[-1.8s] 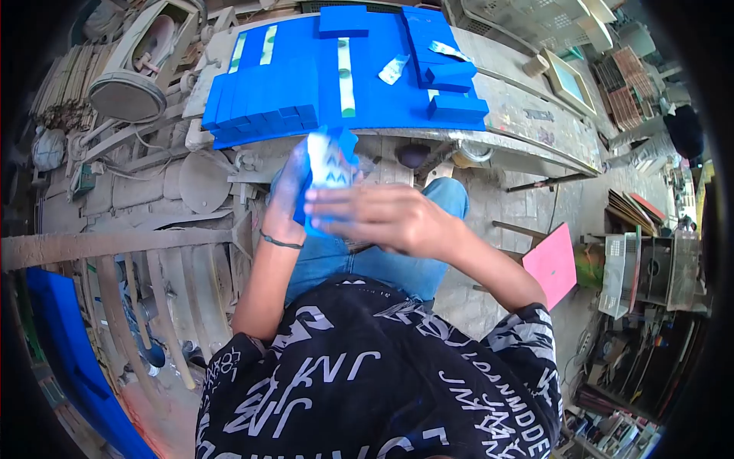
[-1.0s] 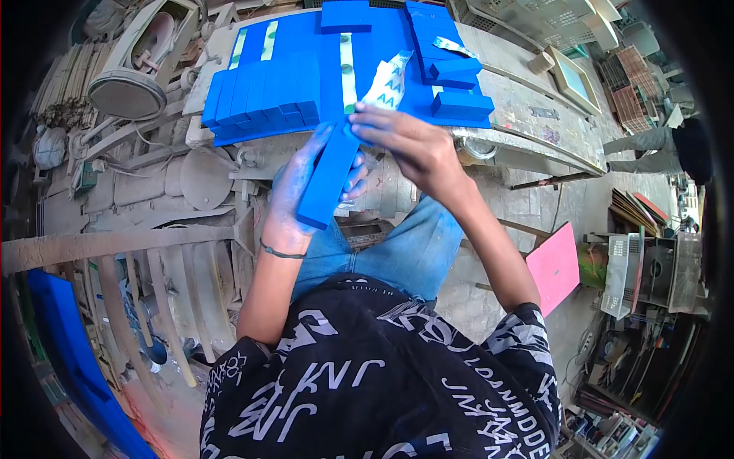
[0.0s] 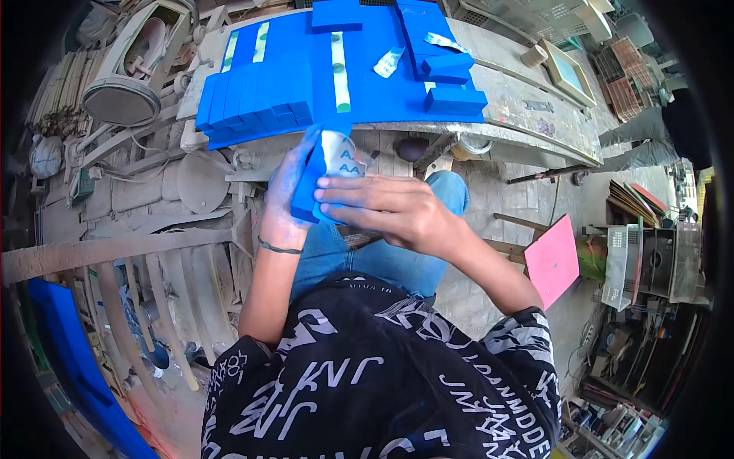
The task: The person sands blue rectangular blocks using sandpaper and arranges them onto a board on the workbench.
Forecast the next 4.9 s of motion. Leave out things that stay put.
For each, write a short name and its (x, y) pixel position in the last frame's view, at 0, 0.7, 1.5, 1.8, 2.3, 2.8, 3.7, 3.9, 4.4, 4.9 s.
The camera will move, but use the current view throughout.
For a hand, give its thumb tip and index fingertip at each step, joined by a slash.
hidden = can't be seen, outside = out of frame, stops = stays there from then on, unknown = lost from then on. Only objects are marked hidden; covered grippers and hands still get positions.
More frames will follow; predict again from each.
blue rectangular block: (315, 174) (331, 174) (328, 176) (325, 175) (319, 172) (324, 166) (315, 175) (315, 180) stops
sandpaper piece with printed white back: (339, 164) (376, 105) (363, 107) (344, 133) (340, 142) (368, 103) (338, 139) (353, 103) (327, 166) (351, 127)
left hand: (316, 127)/(337, 122) (323, 129)/(345, 124) (321, 129)/(337, 123) (308, 129)/(334, 129) (307, 127)/(329, 128) (317, 120)/(343, 128) (307, 121)/(336, 132) (310, 131)/(339, 142) (304, 134)/(335, 138) (311, 124)/(344, 132)
right hand: (374, 200)/(340, 185) (378, 172)/(349, 155) (376, 160)/(343, 143) (366, 183)/(329, 170) (359, 197)/(324, 186) (383, 135)/(351, 120) (366, 187)/(331, 179) (367, 169)/(331, 156) (365, 206)/(325, 202) (377, 174)/(337, 166)

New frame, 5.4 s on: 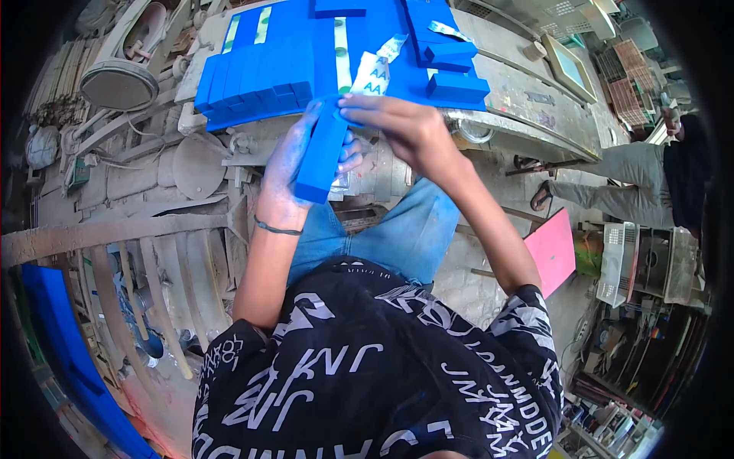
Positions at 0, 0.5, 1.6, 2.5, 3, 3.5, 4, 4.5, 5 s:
blue rectangular block: (322, 153) (320, 159) (334, 158) (323, 163) (321, 159) (324, 161) (324, 165) (325, 168) (316, 162)
sandpaper piece with printed white back: (367, 84) (353, 105) (356, 103) (346, 124) (350, 118) (390, 94) (376, 69) (374, 77) (362, 90)
left hand: (305, 98)/(336, 105) (309, 107)/(342, 107) (317, 108)/(340, 112) (318, 113)/(337, 112) (316, 102)/(344, 114) (318, 107)/(359, 123) (304, 100)/(352, 121) (325, 103)/(355, 120) (313, 107)/(340, 124)
right hand: (373, 149)/(344, 130) (371, 169)/(333, 159) (371, 158)/(335, 142) (371, 155)/(339, 140) (372, 160)/(337, 144) (401, 119)/(377, 96) (380, 112)/(349, 91) (383, 135)/(346, 121) (374, 141)/(341, 131)

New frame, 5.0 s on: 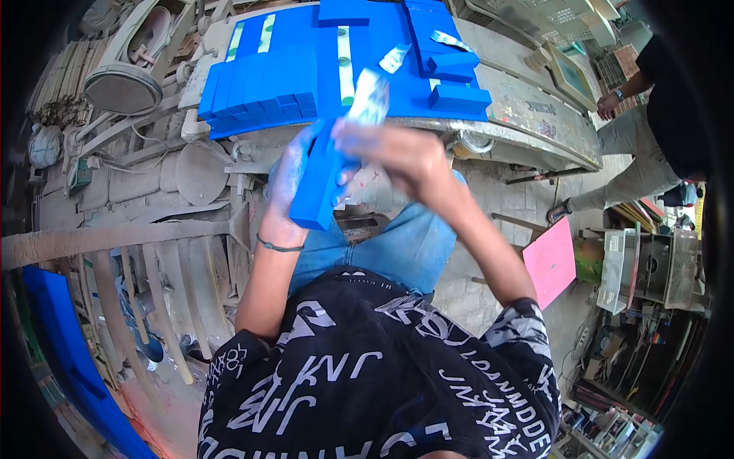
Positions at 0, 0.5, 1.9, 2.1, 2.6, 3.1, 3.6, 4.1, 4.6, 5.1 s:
sandpaper piece with printed white back: (366, 104) (392, 81) (349, 151) (347, 158) (348, 156) (339, 145) (365, 128) (355, 169) (358, 132) (346, 165)
left hand: (317, 120)/(343, 137) (318, 119)/(343, 124) (319, 124)/(333, 119) (320, 118)/(337, 116) (314, 114)/(333, 117) (311, 116)/(321, 115) (299, 115)/(313, 113) (312, 119)/(326, 119) (315, 123)/(327, 121) (311, 113)/(333, 125)
right hand: (377, 155)/(345, 146) (403, 129)/(371, 108) (365, 198)/(330, 188) (372, 200)/(331, 192) (365, 203)/(333, 192) (355, 192)/(324, 183) (366, 179)/(335, 170) (358, 228)/(332, 217) (372, 164)/(343, 158) (366, 205)/(330, 199)

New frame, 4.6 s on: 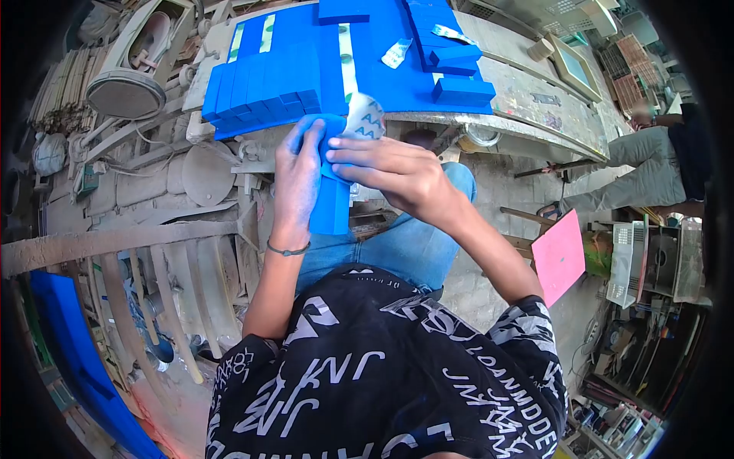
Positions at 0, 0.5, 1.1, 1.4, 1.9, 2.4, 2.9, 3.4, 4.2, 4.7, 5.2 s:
blue rectangular block: (329, 176) (320, 169) (317, 169) (312, 161) (360, 155) (354, 169) (353, 166) (342, 156) (340, 138) (344, 151) (337, 152)
sandpaper piece with printed white back: (360, 126) (350, 160) (352, 152) (370, 133) (390, 117) (404, 103) (400, 110) (402, 113) (404, 104) (401, 108) (403, 117)
left hand: (317, 119)/(330, 117) (313, 110)/(336, 121) (318, 119)/(342, 127) (299, 127)/(319, 130) (323, 161)/(332, 151) (371, 181)/(354, 152) (374, 185)/(359, 149) (369, 159)/(348, 140) (356, 135)/(338, 126) (348, 135)/(349, 129) (337, 137)/(354, 131)
right hand: (376, 158)/(347, 153) (371, 200)/(334, 194) (376, 193)/(341, 188) (385, 145)/(371, 122) (381, 169)/(386, 130) (401, 145)/(387, 107) (402, 161)/(369, 147) (400, 157)/(365, 140) (397, 147)/(366, 115) (394, 147)/(367, 119) (388, 153)/(364, 128)

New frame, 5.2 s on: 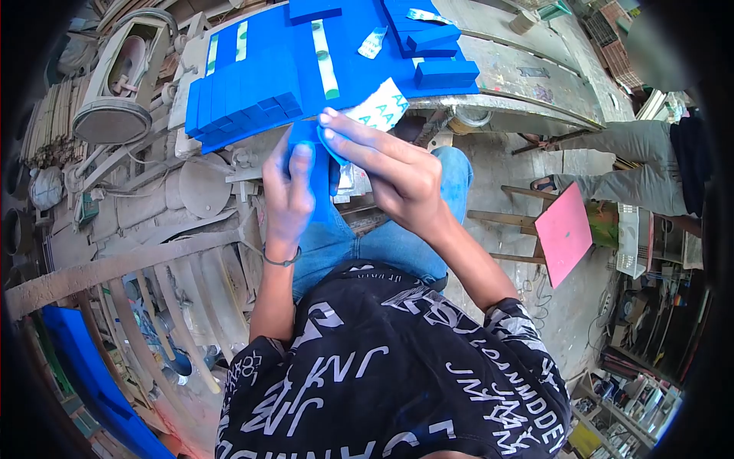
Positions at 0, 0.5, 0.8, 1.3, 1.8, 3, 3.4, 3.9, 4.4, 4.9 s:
blue rectangular block: (310, 156) (322, 167) (328, 166) (335, 157) (346, 156) (353, 156) (338, 152) (327, 153) (346, 169) (344, 172)
sandpaper piece with printed white back: (372, 111) (375, 105) (383, 112) (390, 108) (390, 107) (400, 113) (401, 113) (404, 115) (409, 106) (413, 107)
left hand: (306, 142)/(327, 132) (350, 184)/(316, 147) (354, 189)/(325, 147) (363, 177)/(340, 140) (360, 166)/(334, 136) (371, 159)/(344, 146) (365, 165)/(339, 142) (357, 166)/(329, 139) (358, 174)/(334, 141) (359, 185)/(341, 152)
right hand: (363, 150)/(331, 128) (376, 153)/(338, 135) (381, 156)/(343, 137) (388, 153)/(351, 132) (389, 154)/(349, 128) (401, 158)/(366, 134) (401, 159)/(366, 141) (401, 170)/(360, 153) (410, 158)/(368, 142) (402, 164)/(369, 148)

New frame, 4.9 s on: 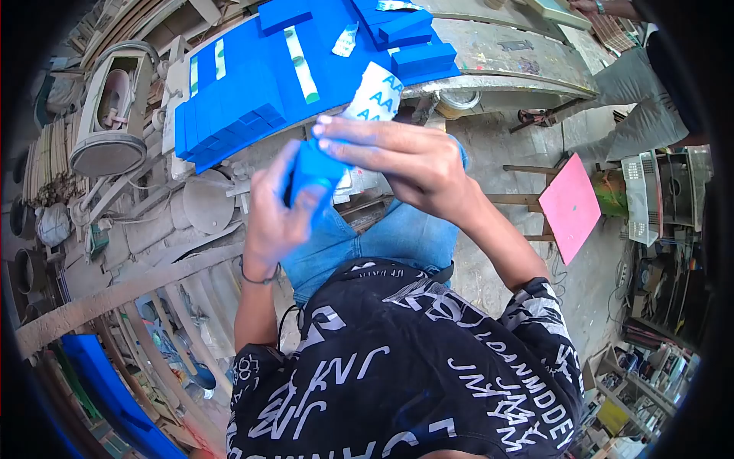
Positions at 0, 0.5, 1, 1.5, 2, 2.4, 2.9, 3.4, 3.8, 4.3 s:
blue rectangular block: (315, 176) (305, 170) (327, 182) (326, 176) (291, 156) (283, 160) (306, 128) (305, 134) (292, 146) (286, 168)
sandpaper piece with printed white back: (369, 101) (365, 104) (361, 107) (367, 103) (357, 113) (327, 171) (362, 95) (326, 98) (326, 110) (332, 100)
left hand: (327, 187)/(313, 156) (319, 175)/(316, 151) (338, 180)/(321, 150) (337, 181)/(315, 150) (299, 151)/(289, 123) (258, 133)/(260, 115) (256, 162)/(249, 131) (320, 162)/(308, 133) (288, 156)/(282, 119) (288, 165)/(295, 134)

